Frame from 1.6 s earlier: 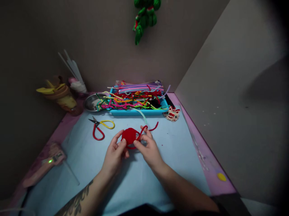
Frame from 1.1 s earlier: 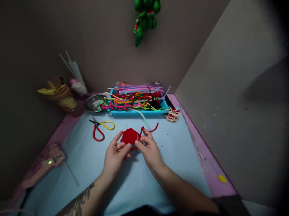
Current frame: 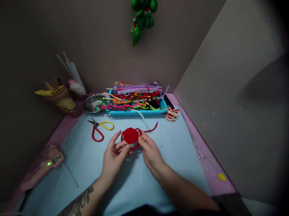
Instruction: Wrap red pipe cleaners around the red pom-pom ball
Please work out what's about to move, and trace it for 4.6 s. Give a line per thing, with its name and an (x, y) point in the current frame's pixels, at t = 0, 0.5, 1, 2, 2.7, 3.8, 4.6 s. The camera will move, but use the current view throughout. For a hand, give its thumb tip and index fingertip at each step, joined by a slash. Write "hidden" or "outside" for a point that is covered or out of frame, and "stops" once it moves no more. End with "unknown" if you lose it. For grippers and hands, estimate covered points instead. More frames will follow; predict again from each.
left hand: (131, 145)/(120, 132) (131, 145)/(123, 136) (131, 146)/(123, 137) (129, 144)/(118, 130) (129, 141)/(123, 133) (126, 141)/(118, 133) (127, 143)/(125, 141)
right hand: (139, 136)/(136, 141) (130, 145)/(131, 137) (131, 145)/(130, 136) (136, 141)/(138, 144) (139, 137)/(138, 133) (139, 137)/(138, 139) (134, 146)/(131, 145)

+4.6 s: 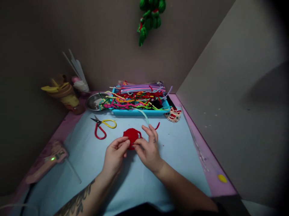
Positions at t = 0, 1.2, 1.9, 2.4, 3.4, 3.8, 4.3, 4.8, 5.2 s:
left hand: (131, 141)/(128, 139) (134, 144)/(129, 141) (133, 144)/(128, 139) (134, 142)/(125, 132) (131, 143)/(130, 136) (133, 142)/(127, 130) (134, 145)/(125, 129) (135, 145)/(123, 128) (136, 146)/(122, 128)
right hand: (137, 145)/(134, 144) (138, 141)/(137, 142) (138, 141)/(141, 144) (137, 143)/(139, 147) (137, 142)/(138, 145) (139, 141)/(140, 143) (139, 141)/(139, 146) stops

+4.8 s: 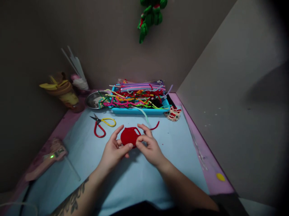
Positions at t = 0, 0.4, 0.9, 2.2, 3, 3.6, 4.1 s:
left hand: (134, 144)/(122, 126) (135, 145)/(121, 127) (130, 138)/(120, 129) (133, 142)/(127, 132) stops
right hand: (136, 142)/(136, 145) (137, 142)/(137, 145) (142, 138)/(142, 133) (136, 144)/(138, 146) (137, 143)/(133, 142) (142, 138)/(139, 139) (139, 144)/(135, 146)

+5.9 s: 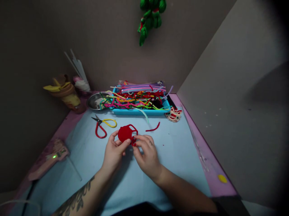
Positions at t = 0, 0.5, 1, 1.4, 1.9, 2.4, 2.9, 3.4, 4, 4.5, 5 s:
red woven pipe cleaner ball: (127, 134) (127, 134) (126, 134) (125, 133) (125, 132) (122, 131) (132, 137) (129, 135) (129, 138) (132, 136) (134, 136)
left hand: (132, 139)/(121, 132) (132, 139)/(122, 132) (130, 138)/(120, 131) (131, 139)/(118, 132) (131, 138)/(120, 132) (128, 137)/(118, 131) (136, 143)/(127, 133) (133, 139)/(127, 131) (132, 139)/(124, 131) (129, 136)/(123, 127) (132, 140)/(125, 131)
right hand: (136, 147)/(134, 147) (139, 144)/(135, 139) (137, 145)/(134, 145) (130, 144)/(131, 141) (131, 148)/(128, 140) (134, 149)/(125, 139) (145, 136)/(146, 130) (137, 140)/(138, 138) (135, 143)/(135, 146) (138, 139)/(139, 142) (138, 140)/(140, 144)

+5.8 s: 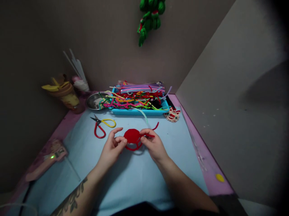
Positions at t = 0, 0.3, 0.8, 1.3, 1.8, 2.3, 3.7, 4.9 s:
left hand: (128, 138)/(122, 129) (126, 138)/(116, 130) (132, 144)/(126, 133) (128, 144)/(126, 140) (130, 143)/(129, 140) (130, 143)/(124, 144) (129, 138)/(119, 138) (130, 140)/(121, 137)
right hand: (140, 137)/(141, 135) (140, 138)/(140, 139) (138, 140)/(138, 141) (133, 148)/(133, 144) (135, 142)/(133, 144) (135, 141)/(134, 145) (136, 142)/(137, 141) (138, 139)/(137, 141)

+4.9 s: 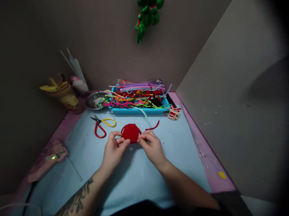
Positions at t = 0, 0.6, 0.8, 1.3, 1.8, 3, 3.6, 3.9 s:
left hand: (130, 139)/(121, 136) (132, 141)/(121, 135) (132, 142)/(120, 138) (132, 142)/(119, 137) (132, 142)/(119, 138) (121, 134)/(116, 126) (130, 142)/(125, 129) (134, 144)/(133, 137)

